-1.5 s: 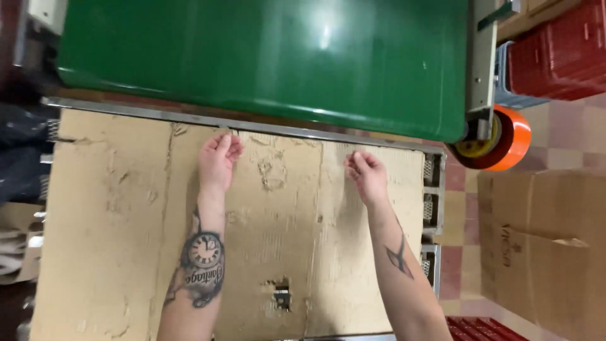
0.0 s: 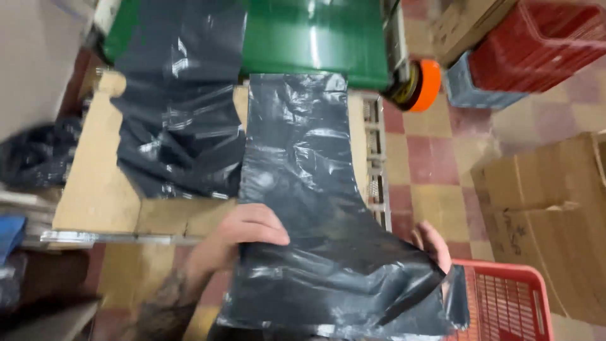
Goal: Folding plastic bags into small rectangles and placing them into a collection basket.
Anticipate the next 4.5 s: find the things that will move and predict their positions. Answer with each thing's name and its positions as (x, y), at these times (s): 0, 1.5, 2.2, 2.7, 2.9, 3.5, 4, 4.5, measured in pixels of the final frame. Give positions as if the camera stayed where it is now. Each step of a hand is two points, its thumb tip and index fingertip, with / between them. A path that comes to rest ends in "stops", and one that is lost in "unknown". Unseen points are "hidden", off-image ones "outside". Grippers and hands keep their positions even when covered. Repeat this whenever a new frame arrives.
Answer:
black plastic bag: (312, 227) (306, 173) (306, 170) (323, 183) (329, 184) (339, 183) (329, 180) (329, 180)
black plastic bag: (185, 99) (185, 99) (185, 99) (185, 99) (185, 99) (185, 99) (185, 99) (133, 100)
left hand: (260, 244)/(286, 242) (258, 157)/(269, 153) (275, 176)/(257, 153) (306, 195)/(306, 187) (324, 203)/(327, 197) (329, 199)/(313, 174) (136, 186)/(125, 194) (113, 174)/(133, 171)
right hand: (382, 172)/(375, 171) (353, 184)/(343, 182) (318, 163)/(339, 145) (301, 213)/(301, 212) (332, 218)/(331, 212) (314, 173)/(312, 147) (247, 171)/(251, 164) (167, 175)/(172, 163)

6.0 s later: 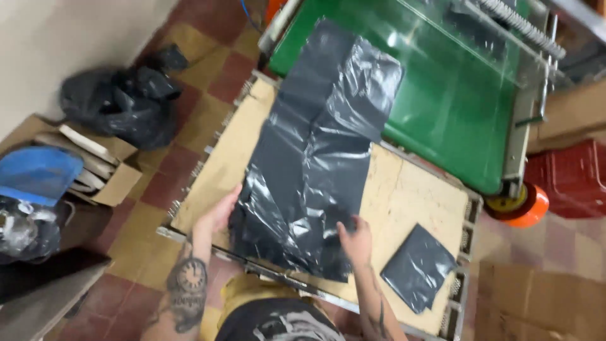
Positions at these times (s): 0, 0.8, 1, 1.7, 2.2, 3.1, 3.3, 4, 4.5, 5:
black plastic bag: (317, 152) (339, 215) (356, 277) (315, 183) (315, 172) (310, 179) (307, 175) (319, 186) (317, 184) (367, 206)
left hand: (247, 180)/(251, 196) (265, 271)/(272, 260) (253, 332)/(266, 319) (272, 151)/(255, 139) (287, 142)/(272, 140) (306, 174)/(304, 158) (266, 177)/(251, 158) (327, 221)/(325, 223) (311, 204)/(301, 183) (322, 203)/(323, 197)
right hand: (333, 224)/(346, 220) (384, 291)/(395, 279) (453, 335)/(433, 317) (359, 157)/(376, 163) (352, 162)/(358, 159) (321, 180)/(320, 163) (335, 184)/(346, 163) (360, 183)/(358, 183) (311, 183)/(308, 156) (398, 208)/(398, 198)

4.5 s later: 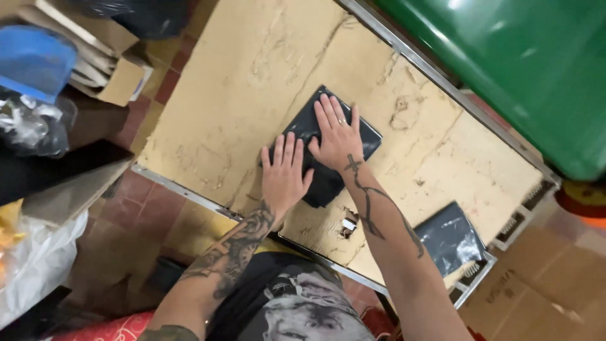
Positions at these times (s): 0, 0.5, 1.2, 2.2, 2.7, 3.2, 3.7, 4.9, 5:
black plastic bag: (449, 239) (449, 239) (433, 259) (339, 185) (334, 181) (343, 181) (414, 264) outside outside
black plastic bag: (322, 147) (388, 211) (449, 270) (338, 187) (330, 173) (342, 175) (425, 265) outside outside
left hand: (311, 170)/(301, 142) (321, 178)/(324, 170) (408, 265)/(393, 259) (297, 171)/(293, 157) (334, 188)/(327, 154) (323, 173)/(318, 154) (368, 230)/(377, 223) outside outside
right hand: (316, 140)/(318, 103) (420, 216)/(426, 200) (467, 245)/(482, 238) (387, 198)/(403, 176) (337, 179)/(353, 144) (365, 178)/(386, 154) (440, 294)/(456, 281) outside outside

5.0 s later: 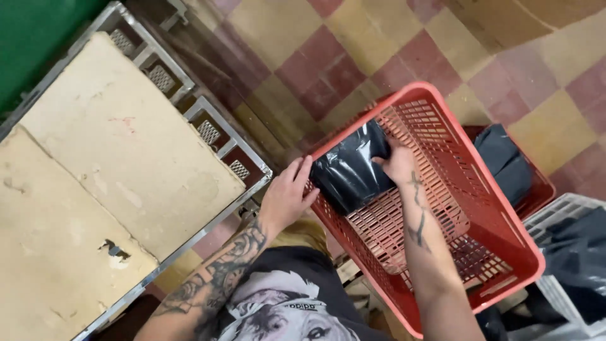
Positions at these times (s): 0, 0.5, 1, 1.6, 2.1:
black plastic bag: (353, 170) (351, 194) hidden hidden hidden
black plastic bag: (353, 168) (349, 193) hidden hidden hidden
left hand: (318, 193)/(311, 158) (219, 235)/(217, 227) (66, 295)/(56, 292) (92, 283)/(52, 277) (70, 273)/(63, 269)
right hand: (372, 159)/(383, 143) (267, 190)/(270, 189) (183, 207)/(175, 179) (190, 213)/(182, 171) (173, 199)/(179, 168)

